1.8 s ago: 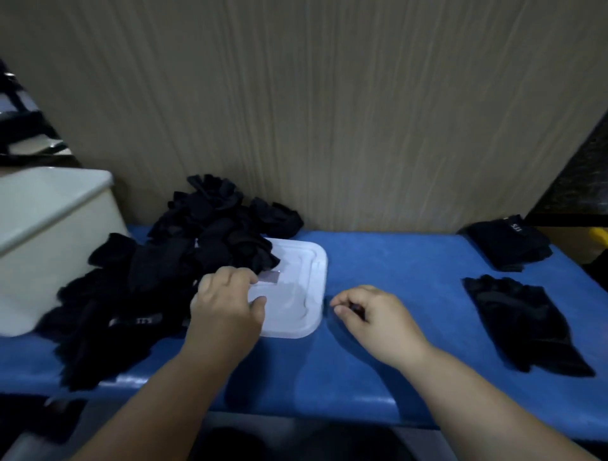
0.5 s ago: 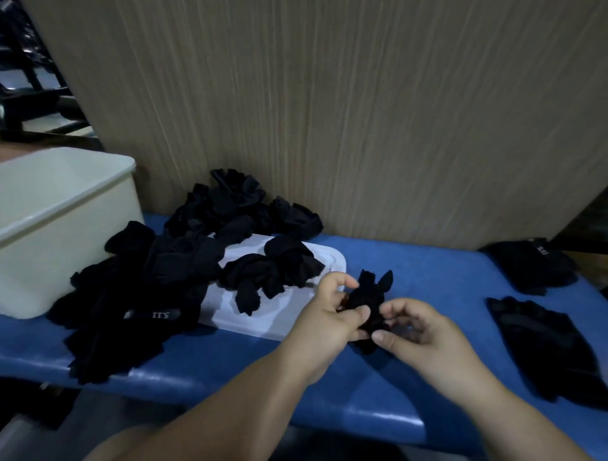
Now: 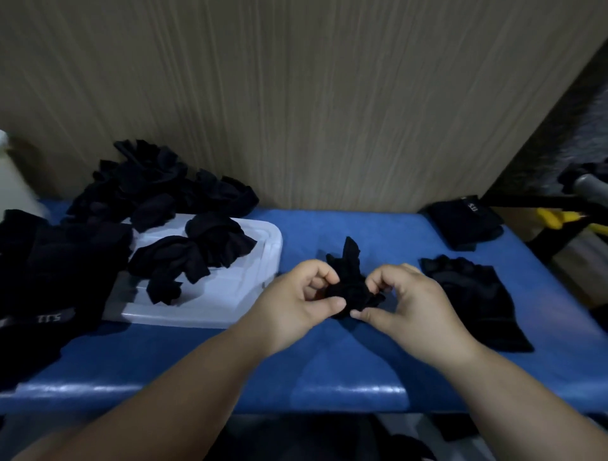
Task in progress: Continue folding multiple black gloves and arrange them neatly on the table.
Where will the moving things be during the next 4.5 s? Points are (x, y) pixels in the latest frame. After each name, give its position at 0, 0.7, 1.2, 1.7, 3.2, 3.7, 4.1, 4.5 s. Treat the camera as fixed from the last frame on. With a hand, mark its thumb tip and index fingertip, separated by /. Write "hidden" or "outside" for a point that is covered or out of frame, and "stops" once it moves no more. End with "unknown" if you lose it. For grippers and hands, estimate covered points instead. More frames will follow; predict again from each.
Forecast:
black fingerless glove: (350, 283) (352, 299) (337, 293) (350, 287) (363, 279) (356, 292) (351, 300) (359, 315)
left hand: (347, 300)/(343, 284) (343, 319)/(340, 302) (317, 287)/(310, 293) (333, 288)/(317, 298) (322, 299)/(344, 295) (340, 263)/(343, 282) (332, 282)/(341, 269) (347, 297)/(354, 275)
right hand: (351, 314)/(368, 301) (352, 317)/(370, 306) (345, 325)/(347, 299) (377, 288)/(389, 284) (378, 274)/(355, 275) (371, 272)/(356, 271) (368, 291)/(373, 278) (372, 306)/(374, 278)

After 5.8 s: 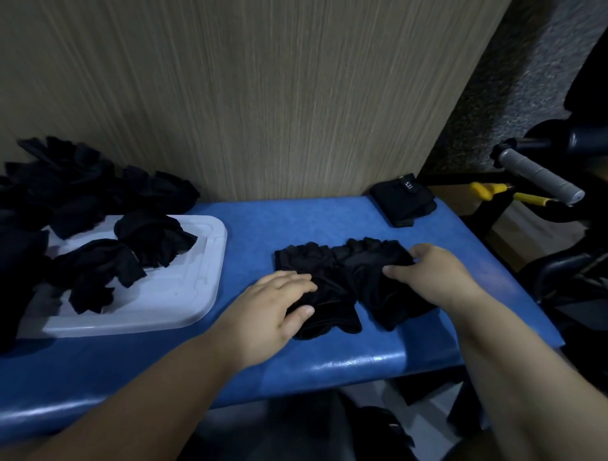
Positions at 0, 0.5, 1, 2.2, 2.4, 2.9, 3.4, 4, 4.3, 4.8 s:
black fingerless glove: (318, 290) (295, 283) (295, 294) hidden hidden hidden (320, 313) (313, 277) (312, 281) (311, 287)
black fingerless glove: (385, 280) (332, 282) (333, 287) (313, 289) (309, 291) (315, 287) (313, 276) (308, 236) hidden hidden
left hand: (317, 304)/(321, 279) (303, 290)/(309, 273) (304, 269)/(297, 296) (302, 291)/(306, 254) (297, 299)/(298, 259) (272, 288)/(304, 259) (304, 305)/(311, 285) (277, 260)/(288, 268) (288, 277)/(270, 234) (309, 301)/(307, 252)
right hand: (382, 268)/(400, 268) (365, 245)/(349, 241) (337, 268)/(343, 268) (313, 286)/(302, 253) (313, 294)/(309, 257) (351, 265)/(333, 251) (355, 298)/(327, 275) (331, 273)/(322, 268) (325, 266)/(331, 268) (323, 273)/(310, 240)

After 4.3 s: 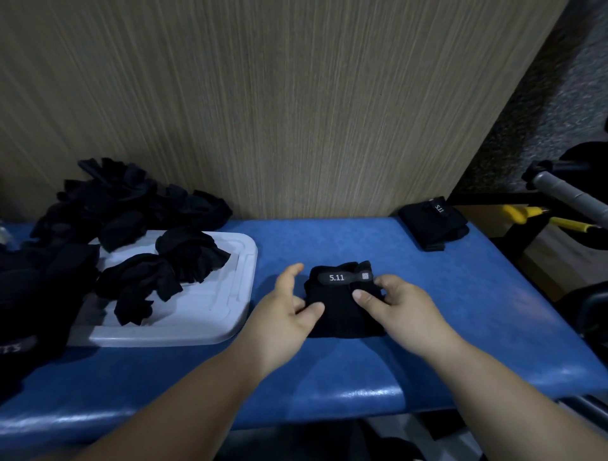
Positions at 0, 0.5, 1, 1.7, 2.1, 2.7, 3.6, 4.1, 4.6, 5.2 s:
black fingerless glove: (342, 304) (342, 310) (336, 309) (332, 300) (357, 265) (390, 221) (392, 223) (389, 222) stops
left hand: (319, 299)/(302, 255) (341, 325)/(338, 275) (318, 318)/(311, 270) (320, 296)/(297, 266) (344, 265)/(333, 250) (382, 224)/(361, 211) (387, 222)/(383, 207) (383, 220)/(374, 205) (212, 274)/(212, 263) (181, 267)/(171, 248)
right hand: (355, 290)/(360, 292) (353, 296)/(340, 262) (348, 297)/(354, 269) (344, 297)/(352, 300) (372, 267)/(373, 254) (402, 218)/(420, 206) (403, 218)/(409, 201) (406, 214)/(414, 197) (276, 258)/(270, 249) (206, 261)/(209, 262)

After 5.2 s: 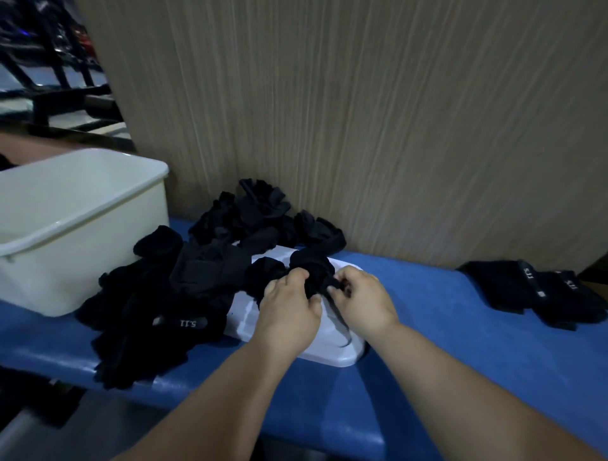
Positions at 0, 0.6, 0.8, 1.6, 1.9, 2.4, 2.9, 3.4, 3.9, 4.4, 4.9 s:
black fingerless glove: (313, 269) (406, 331) (415, 335) (450, 362) (453, 361) (462, 397) (439, 367) (442, 391) (456, 354) (444, 356) (445, 353)
left hand: (316, 287)/(305, 267) (401, 328)/(409, 294) (408, 327)/(411, 301) (431, 342)/(440, 346) (417, 331)/(427, 340) (439, 323)/(426, 342) (452, 331)/(446, 339) (446, 374)/(450, 364) (439, 346)/(440, 319) (433, 328)/(425, 327) (429, 339)/(398, 282)
right hand: (329, 286)/(333, 287) (423, 359)/(432, 351) (449, 360)/(442, 341) (460, 343)/(465, 348) (466, 342)/(471, 344) (482, 335)/(487, 351) (468, 339)/(476, 347) (474, 336)/(473, 318) (483, 328)/(489, 332) (481, 383)/(465, 354) (469, 343)/(464, 328)

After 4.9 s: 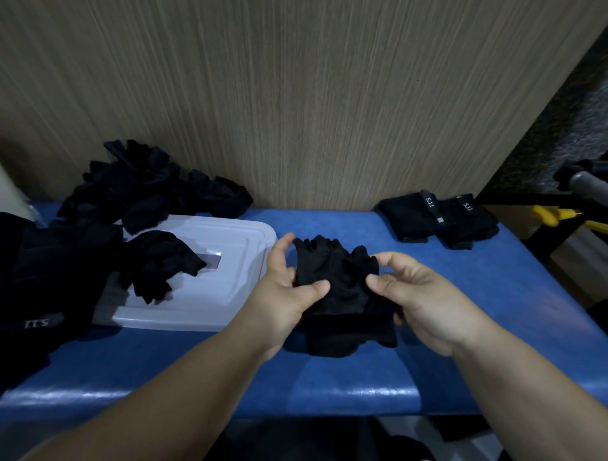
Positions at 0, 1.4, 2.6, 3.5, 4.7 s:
black fingerless glove: (342, 295) (350, 318) (420, 313) (440, 307) (469, 299)
black fingerless glove: (160, 262) (160, 262) (160, 262) (160, 262) (180, 255)
left hand: (324, 284)/(293, 232) (336, 306)/(335, 262) (416, 316)/(406, 274) (414, 303)/(389, 261) (167, 266)/(171, 227)
right hand: (358, 280)/(355, 267) (356, 290)/(363, 256) (439, 282)/(447, 266) (443, 272)/(449, 245) (199, 262)/(199, 264)

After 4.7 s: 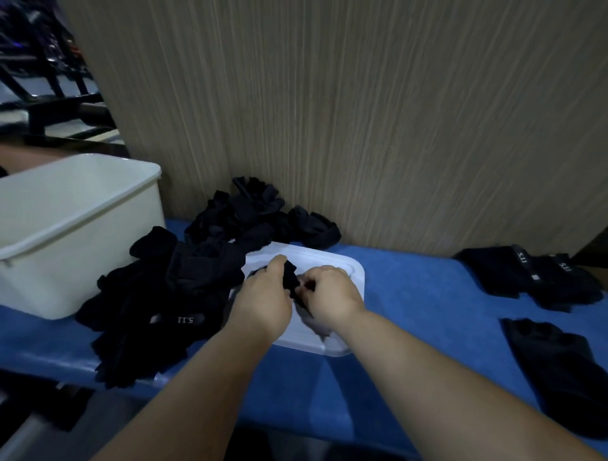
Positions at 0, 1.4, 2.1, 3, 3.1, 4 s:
black fingerless glove: (287, 278) (452, 349) (464, 353) (489, 396) (489, 396) (455, 340)
left hand: (279, 286)/(284, 253) (429, 326)/(433, 320) (419, 328)/(448, 334) (464, 343)/(455, 354) (461, 330)/(452, 352) (431, 319)/(434, 312)
right hand: (300, 287)/(297, 288) (464, 329)/(463, 329) (482, 321)/(473, 323) (501, 339)/(491, 351) (486, 337)/(493, 357) (508, 316)/(512, 327)

